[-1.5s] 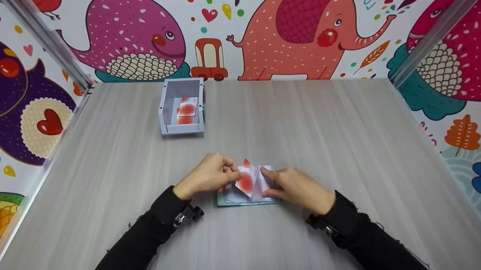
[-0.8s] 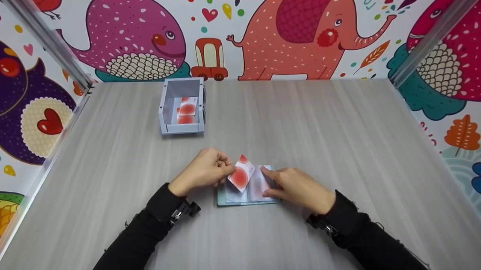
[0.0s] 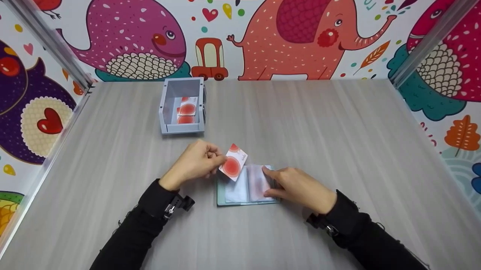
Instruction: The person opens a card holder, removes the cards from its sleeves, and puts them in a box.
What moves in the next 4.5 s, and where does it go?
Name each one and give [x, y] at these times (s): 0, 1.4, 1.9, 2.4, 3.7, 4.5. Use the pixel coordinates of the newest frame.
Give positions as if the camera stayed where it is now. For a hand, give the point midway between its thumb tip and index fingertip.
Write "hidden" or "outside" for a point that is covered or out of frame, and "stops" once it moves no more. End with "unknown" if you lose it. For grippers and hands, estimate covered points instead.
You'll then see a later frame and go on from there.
red and white card: [233, 163] [205, 135] [191, 128] [184, 126] [184, 125] [183, 112]
left hand: [225, 166] [195, 141] [181, 134] [175, 133] stops

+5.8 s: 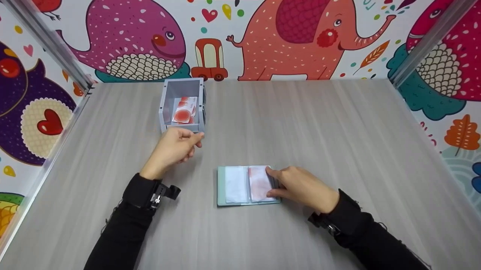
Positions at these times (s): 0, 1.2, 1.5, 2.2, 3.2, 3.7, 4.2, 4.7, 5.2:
left hand: [202, 145] [240, 196] [240, 196] [243, 191] [238, 183] [231, 184] [224, 185] [224, 187] [224, 190]

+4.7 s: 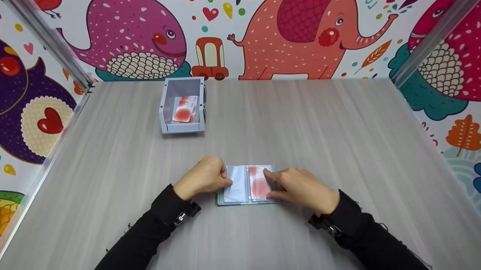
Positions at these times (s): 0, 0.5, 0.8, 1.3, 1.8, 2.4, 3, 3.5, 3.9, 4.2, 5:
left hand: [224, 186] [224, 189] [234, 190] [243, 194] [245, 194] stops

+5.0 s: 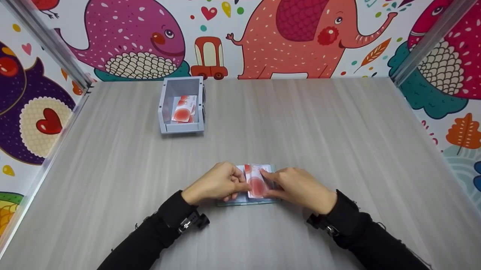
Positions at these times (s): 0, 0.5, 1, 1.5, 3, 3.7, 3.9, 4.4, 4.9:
red and white card: [256, 181] [255, 181] [254, 181] [249, 178] [236, 161] [221, 145] [216, 141] [205, 130] [189, 123]
left hand: [246, 194] [247, 194] [246, 189] [242, 185] [226, 169] [211, 154] [207, 150] [196, 139] [182, 131]

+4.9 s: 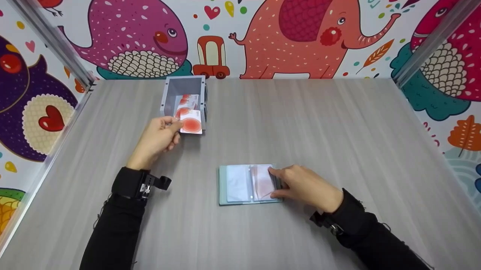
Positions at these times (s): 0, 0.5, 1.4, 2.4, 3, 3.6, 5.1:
red and white card: [191, 121] [186, 123] [186, 118] [189, 110] stops
left hand: [183, 130] [179, 132] [179, 131] [185, 133] [201, 140] [228, 164] [238, 185]

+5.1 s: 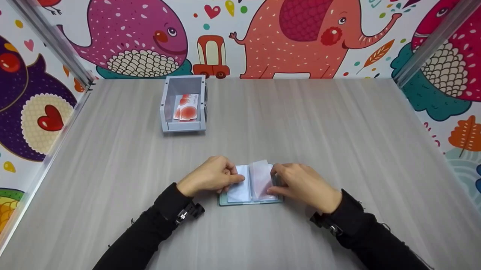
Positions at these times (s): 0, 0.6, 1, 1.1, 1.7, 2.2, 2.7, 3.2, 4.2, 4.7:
left hand: [238, 186] [242, 182] [246, 181] [248, 179] [240, 180] [233, 179] [227, 182] [225, 184] [229, 183] [243, 188]
right hand: [271, 188] [269, 189] [261, 195] [258, 197] [262, 188] [269, 187] stops

